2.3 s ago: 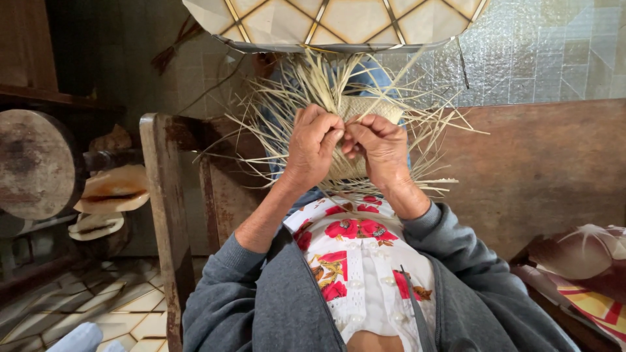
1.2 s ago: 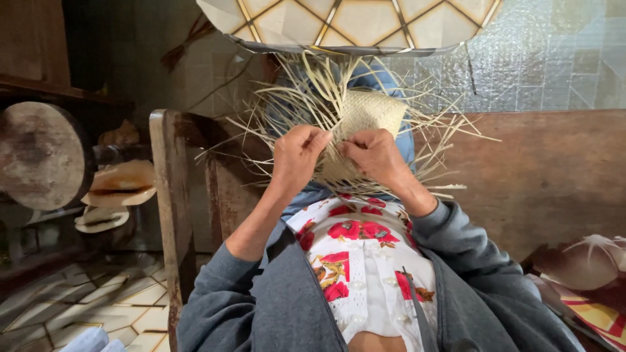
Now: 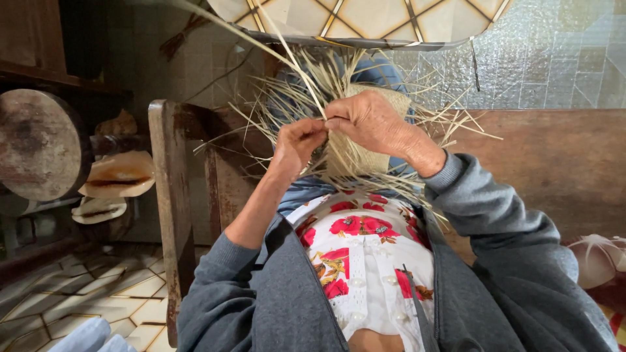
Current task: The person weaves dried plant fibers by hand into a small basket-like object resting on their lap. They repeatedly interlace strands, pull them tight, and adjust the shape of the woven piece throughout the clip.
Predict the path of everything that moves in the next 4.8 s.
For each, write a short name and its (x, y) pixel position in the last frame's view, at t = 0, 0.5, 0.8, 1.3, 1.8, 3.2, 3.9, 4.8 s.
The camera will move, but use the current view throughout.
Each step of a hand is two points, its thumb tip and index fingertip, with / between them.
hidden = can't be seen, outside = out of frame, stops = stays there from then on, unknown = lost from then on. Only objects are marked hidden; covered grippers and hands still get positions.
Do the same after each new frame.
left hand: (333, 132)/(329, 127) (331, 126)/(334, 122) (334, 131)/(337, 132) (335, 133)/(338, 126) (334, 138)/(335, 136) (334, 133)/(333, 140) (335, 130)/(336, 140) (350, 139)/(349, 137)
right hand: (329, 125)/(321, 120) (326, 121)/(325, 119) (334, 142)/(334, 144) (344, 148)/(346, 145) (344, 118)/(332, 106) (349, 123)/(339, 113) (351, 154)/(352, 149) (357, 137)/(355, 135)

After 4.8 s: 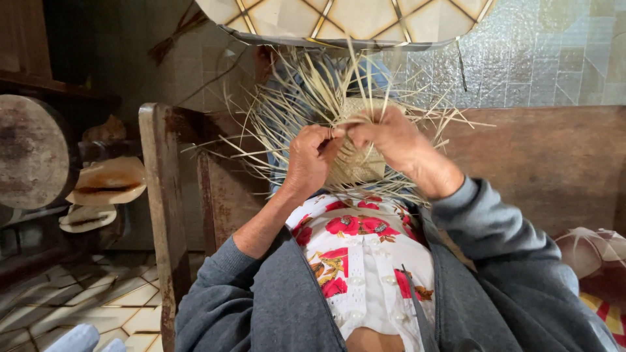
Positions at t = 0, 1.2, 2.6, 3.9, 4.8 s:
partly woven straw basket: (356, 145) (356, 142) (353, 146) (360, 139) (363, 121)
left hand: (340, 139)/(339, 137) (336, 139)/(335, 143) (331, 133)/(329, 141) (266, 91)/(279, 113) (337, 127)/(332, 116)
right hand: (346, 137)/(345, 135) (356, 150)/(374, 155) (338, 140)/(338, 135) (362, 181)/(364, 182) (350, 175)/(353, 177)

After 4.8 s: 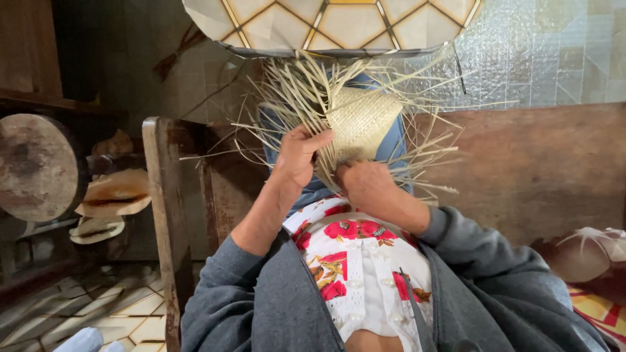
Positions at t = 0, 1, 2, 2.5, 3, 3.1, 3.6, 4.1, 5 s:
partly woven straw basket: (358, 127) (355, 126) (353, 122) (352, 121) (351, 132) (350, 135) (352, 133) (355, 121) (347, 142)
left hand: (332, 134)/(329, 123) (319, 120)/(316, 133) (316, 134)/(309, 140) (317, 142)/(314, 141) (316, 142)/(315, 139) (314, 138)/(316, 136) (321, 132)/(322, 130) (322, 134)/(326, 134) (325, 145)/(327, 146)
right hand: (348, 180)/(351, 182) (291, 214)/(283, 212) (331, 148)/(335, 158) (333, 145)/(332, 153) (311, 133)/(309, 131) (312, 132)/(310, 128) (314, 121)/(308, 117) (331, 150)/(327, 148) (332, 133)/(320, 125)

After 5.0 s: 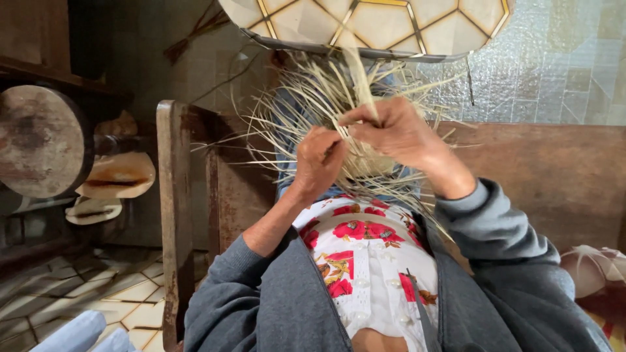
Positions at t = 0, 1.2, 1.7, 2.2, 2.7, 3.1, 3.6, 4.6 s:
partly woven straw basket: (366, 142) (375, 132) (375, 139) (376, 132) (377, 147) (370, 146) (368, 140) (372, 129)
left hand: (342, 143)/(344, 144) (345, 141)/(340, 146) (345, 141)/(341, 152) (345, 138)/(343, 146) (351, 146)/(351, 144) (346, 144)/(345, 145) (341, 139)/(344, 143) (347, 136)/(350, 133)
right hand: (354, 132)/(342, 122) (362, 143)/(350, 138) (355, 142)/(349, 138) (355, 153)/(384, 150) (369, 121)/(349, 108) (357, 123)/(356, 100) (355, 149)/(354, 147) (360, 153)/(373, 142)

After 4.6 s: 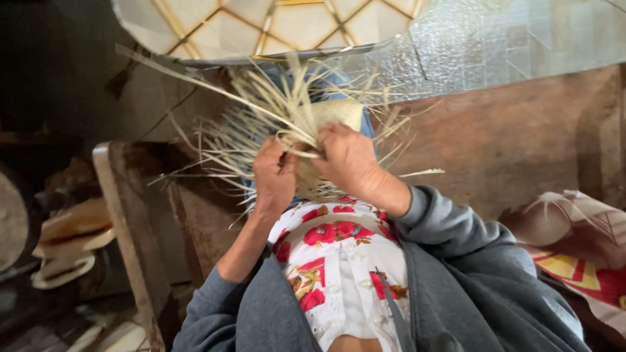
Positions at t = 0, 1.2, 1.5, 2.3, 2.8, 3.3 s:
partly woven straw basket: (319, 135) (319, 153) (321, 153) (325, 137) stops
left hand: (295, 148)/(297, 144) (298, 147)/(298, 148) (296, 149)/(297, 144) (301, 137)/(301, 146) (254, 117)/(260, 121) (304, 138)/(289, 165)
right hand: (314, 161)/(324, 147) (297, 140)/(286, 134) (295, 137)/(305, 132) (333, 173)/(352, 130) (340, 179)/(341, 177) (333, 182)/(337, 185)

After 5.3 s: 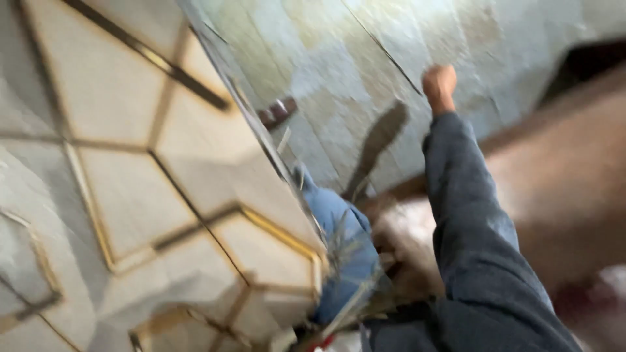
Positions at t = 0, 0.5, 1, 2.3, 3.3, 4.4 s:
partly woven straw basket: hidden hidden (250, 350) (342, 296) stops
single dried fiber strand: (385, 51) (432, 64) (375, 142) (313, 333) (319, 327) (425, 113)
right hand: (432, 79)/(432, 85) (450, 107)/(454, 104) (373, 143)/(372, 134) outside outside (459, 148)/(465, 175)

